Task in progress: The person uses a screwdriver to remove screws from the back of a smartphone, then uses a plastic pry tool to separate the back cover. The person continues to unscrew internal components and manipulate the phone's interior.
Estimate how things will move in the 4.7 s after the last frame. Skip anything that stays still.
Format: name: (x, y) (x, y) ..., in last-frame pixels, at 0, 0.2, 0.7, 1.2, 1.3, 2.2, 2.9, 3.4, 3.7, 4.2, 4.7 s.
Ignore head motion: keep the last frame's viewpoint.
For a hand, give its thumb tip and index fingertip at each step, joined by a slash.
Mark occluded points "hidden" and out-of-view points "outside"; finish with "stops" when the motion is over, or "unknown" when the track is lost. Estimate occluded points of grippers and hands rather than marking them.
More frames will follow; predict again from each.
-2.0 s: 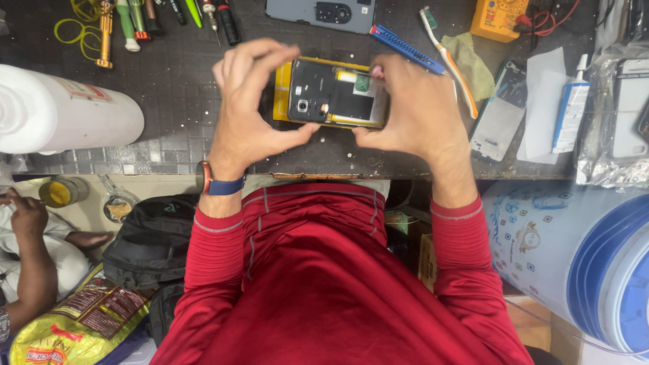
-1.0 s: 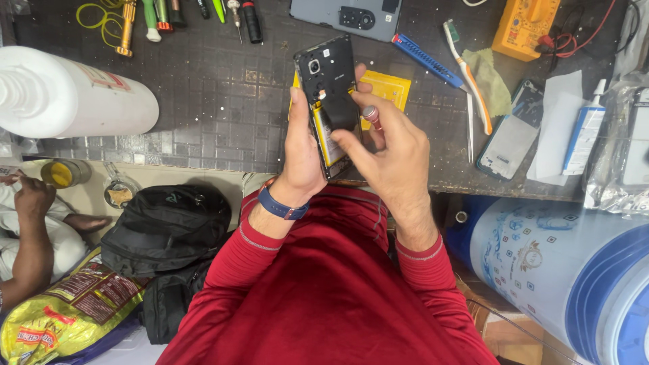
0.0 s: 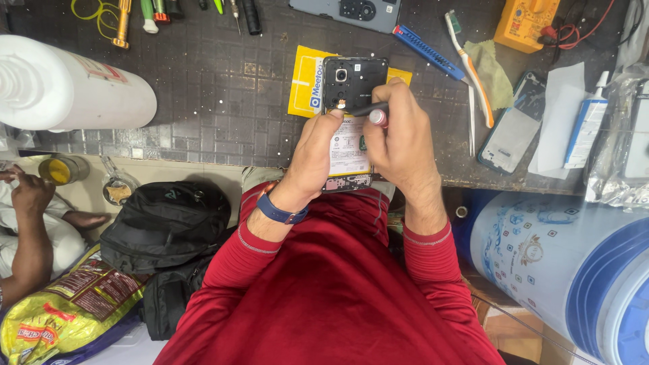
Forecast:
opened smartphone: (351, 125) (346, 125) (343, 129) (346, 133) (347, 133) (346, 131) (347, 131) (341, 127) (341, 129) (328, 135) (336, 138)
red precision screwdriver: (379, 118) (379, 120) (384, 118) (372, 135) (371, 136) (364, 129) (363, 132) (368, 152) (362, 154) (359, 167) (463, 108)
black motherboard cover with flap: (355, 86) (349, 86) (347, 93) (352, 97) (351, 98) (351, 94) (351, 92) (352, 92) (351, 95) (334, 104) (340, 111)
left hand: (334, 111)/(360, 121) (331, 111)/(361, 122) (331, 114)/(361, 118) (343, 126)/(363, 116) (343, 127)/(362, 118) (342, 136)/(361, 107) (340, 122)/(361, 121) (310, 98)/(357, 105) (310, 101)/(355, 109) (292, 87)/(348, 70) (300, 91)/(357, 76)
right hand: (374, 113)/(378, 101) (365, 117)/(376, 104) (368, 129)/(376, 68) (362, 136)/(372, 58) (361, 138)/(372, 61) (357, 132)/(366, 60) (369, 122)/(368, 58) (363, 115)/(370, 99) (364, 112)/(369, 107) (356, 134)/(350, 113) (454, 118)/(443, 115)

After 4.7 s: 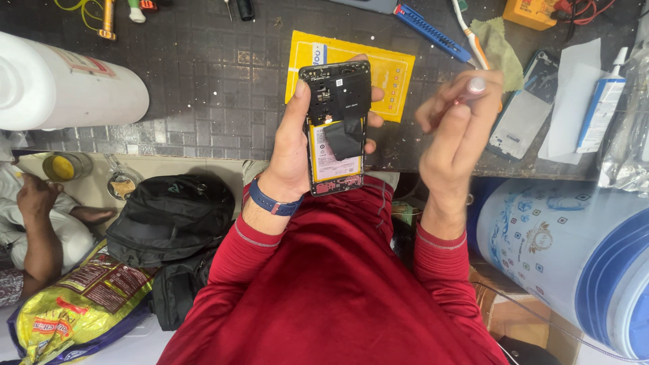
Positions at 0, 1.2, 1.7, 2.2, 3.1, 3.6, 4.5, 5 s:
opened smartphone: (336, 128) (334, 130) (326, 129) (324, 130) (333, 136) (334, 147) (338, 109) (314, 123)
red precision screwdriver: (469, 92) (455, 84) (425, 41) (403, 10) (372, 134) (367, 132) (372, 183) (407, 254)
black motherboard cover with flap: (339, 99) (398, 125) (359, 27) stops
left hand: (297, 80)/(357, 61) (302, 94)/(359, 78) (283, 89)/(348, 72) (279, 89)/(344, 74) (329, 135)/(354, 90) (325, 154)/(352, 117) (357, 153)/(346, 88) (304, 132)/(364, 78)
right hand: (460, 103)/(448, 100) (420, 111)/(431, 103) outside outside (360, 126)/(359, 115) (359, 131)/(367, 121) (365, 159)/(377, 161) (390, 234)/(419, 220)

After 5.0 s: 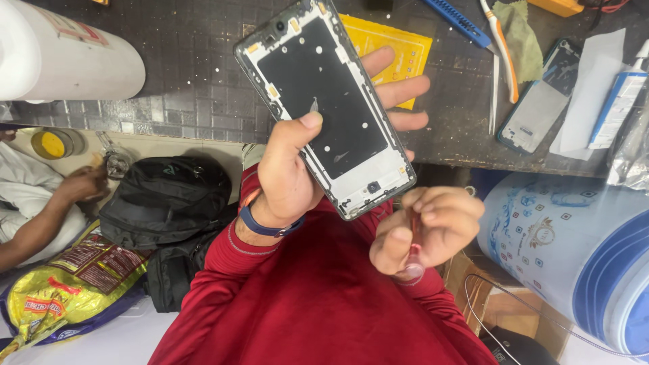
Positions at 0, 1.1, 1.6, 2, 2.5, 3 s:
opened smartphone: (324, 106) (360, 65) (355, 65) (355, 65) (362, 64) (366, 62)
red precision screwdriver: (414, 246) (442, 112) (450, 58) (468, 70) (459, 90) (447, 95)
left hand: (315, 115)/(379, 59) (336, 97)/(341, 85) (343, 100)/(341, 104) (381, 121)/(375, 64) (386, 110)/(389, 39) (384, 110)/(393, 33)
right hand: (397, 226)/(427, 213) (423, 92)/(417, 94) (442, 71)/(437, 53) (463, 80)/(468, 67) (430, 89)/(517, 76) (419, 94)/(493, 74)

